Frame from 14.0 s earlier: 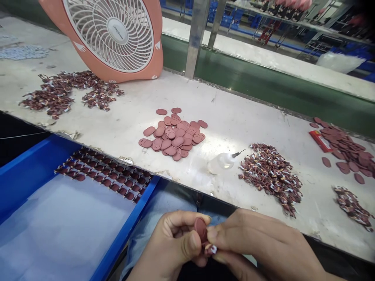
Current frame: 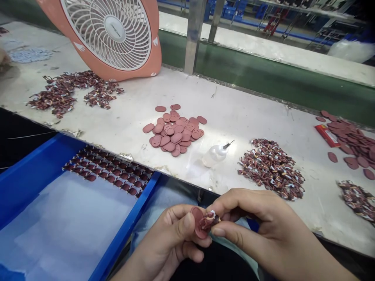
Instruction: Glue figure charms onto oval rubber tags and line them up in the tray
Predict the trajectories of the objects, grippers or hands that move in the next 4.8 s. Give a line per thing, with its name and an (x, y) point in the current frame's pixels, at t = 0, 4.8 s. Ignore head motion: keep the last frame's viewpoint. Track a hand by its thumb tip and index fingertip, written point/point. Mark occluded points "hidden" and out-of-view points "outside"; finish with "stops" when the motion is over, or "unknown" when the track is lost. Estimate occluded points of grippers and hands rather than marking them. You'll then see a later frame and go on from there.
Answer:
maroon oval rubber tag: (199, 222) (181, 215)
small figure charm: (210, 219) (193, 231)
left hand: (194, 213)/(202, 224) (182, 216)/(188, 210)
right hand: (213, 227)/(210, 228) (203, 227)/(191, 232)

